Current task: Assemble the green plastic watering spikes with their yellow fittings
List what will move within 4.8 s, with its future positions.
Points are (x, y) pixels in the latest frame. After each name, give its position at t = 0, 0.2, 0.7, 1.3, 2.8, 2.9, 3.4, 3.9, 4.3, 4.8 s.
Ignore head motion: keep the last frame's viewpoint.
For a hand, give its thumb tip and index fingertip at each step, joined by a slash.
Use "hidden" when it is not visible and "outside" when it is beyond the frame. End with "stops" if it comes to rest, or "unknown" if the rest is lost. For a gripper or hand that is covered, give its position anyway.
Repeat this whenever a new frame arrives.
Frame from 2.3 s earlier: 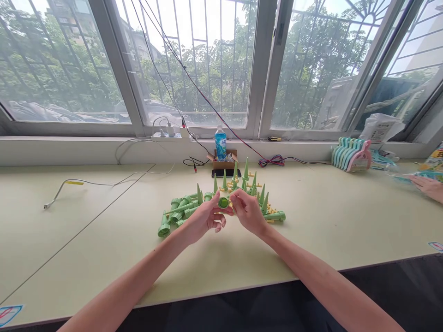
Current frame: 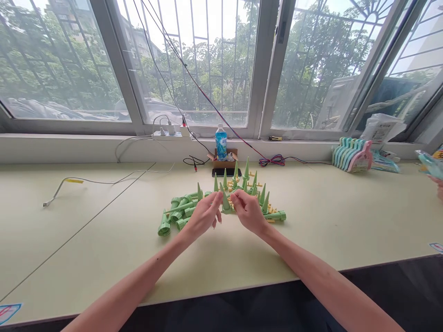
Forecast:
left hand: (223, 194)/(226, 206) (223, 193)/(226, 210) (225, 195)/(229, 205) (230, 200)/(229, 201) (231, 208)/(227, 210) (229, 207)/(227, 209) (228, 202)/(225, 203) (226, 197)/(229, 212) (233, 208)/(226, 212) (228, 207)/(231, 207)

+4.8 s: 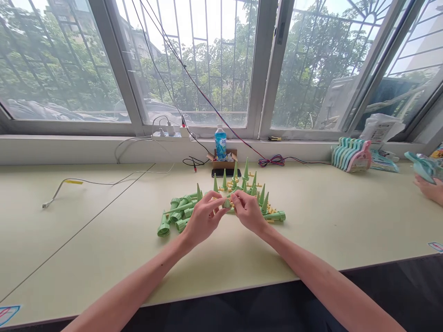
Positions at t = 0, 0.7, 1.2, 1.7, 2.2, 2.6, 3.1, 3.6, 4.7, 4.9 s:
left hand: (228, 208)/(230, 207) (230, 202)/(227, 213) (230, 200)/(228, 214) (232, 209)/(227, 208) (231, 208)/(227, 200) (226, 197)/(230, 213) (224, 198)/(228, 207) (229, 206)/(222, 213) (226, 211)/(234, 204) (225, 211)/(234, 204)

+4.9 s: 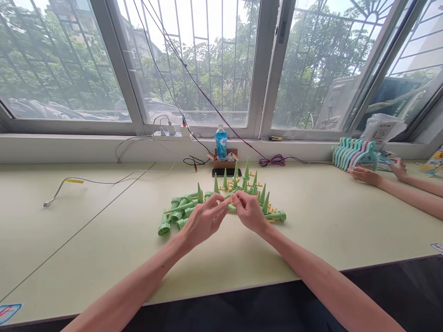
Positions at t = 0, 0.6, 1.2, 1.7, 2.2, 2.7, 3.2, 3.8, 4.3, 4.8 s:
left hand: (225, 211)/(235, 203) (227, 210)/(233, 205) (228, 210)/(234, 204) (229, 210)/(234, 206) (229, 210)/(234, 206) (230, 208)/(231, 210) (230, 207)/(230, 210) (232, 207)/(230, 210) (233, 210)/(230, 212) (234, 209)/(230, 214)

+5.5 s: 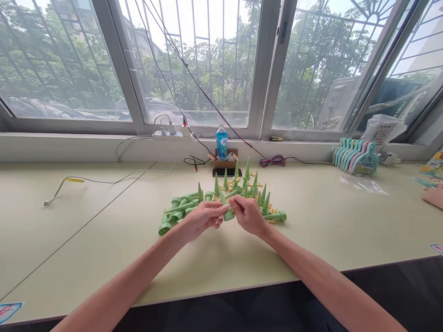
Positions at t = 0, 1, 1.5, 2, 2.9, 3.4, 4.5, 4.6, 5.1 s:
left hand: (230, 210)/(226, 215) (224, 207)/(231, 205) (225, 210)/(226, 214) (234, 210)/(227, 215) (230, 205)/(223, 217) (228, 203)/(223, 211) (223, 203)/(230, 198) (222, 204)/(231, 200) (227, 210)/(228, 211)
right hand: (231, 202)/(237, 212) (234, 194)/(238, 207) (232, 196)/(238, 209) (233, 195)/(237, 208) (230, 199)/(237, 211) (233, 194)/(238, 206) (233, 192)/(237, 204) (232, 192)/(238, 205) (231, 198)/(238, 209)

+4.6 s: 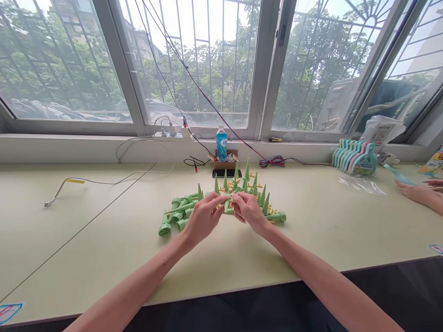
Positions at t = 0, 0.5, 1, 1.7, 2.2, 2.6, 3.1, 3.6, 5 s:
left hand: (222, 205)/(231, 201) (227, 211)/(228, 212) (234, 211)/(226, 215) (232, 207)/(222, 214) (232, 204)/(221, 210) (228, 199)/(224, 194) (226, 204)/(231, 197) (228, 209)/(233, 198) (232, 215)/(232, 206)

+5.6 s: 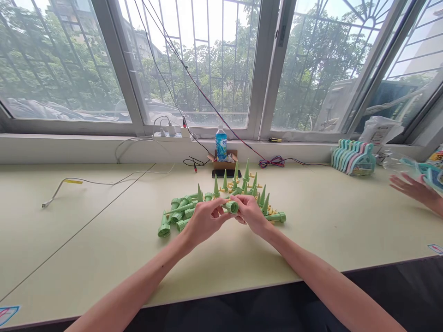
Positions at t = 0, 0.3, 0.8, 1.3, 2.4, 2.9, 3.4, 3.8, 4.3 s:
left hand: (234, 214)/(231, 207) (234, 214)/(230, 210) (233, 214)/(226, 217) (233, 214)/(224, 218) (234, 213)/(222, 220) (234, 213)/(224, 220) (234, 213)/(230, 210) (233, 216)/(233, 208) (227, 217)/(233, 206)

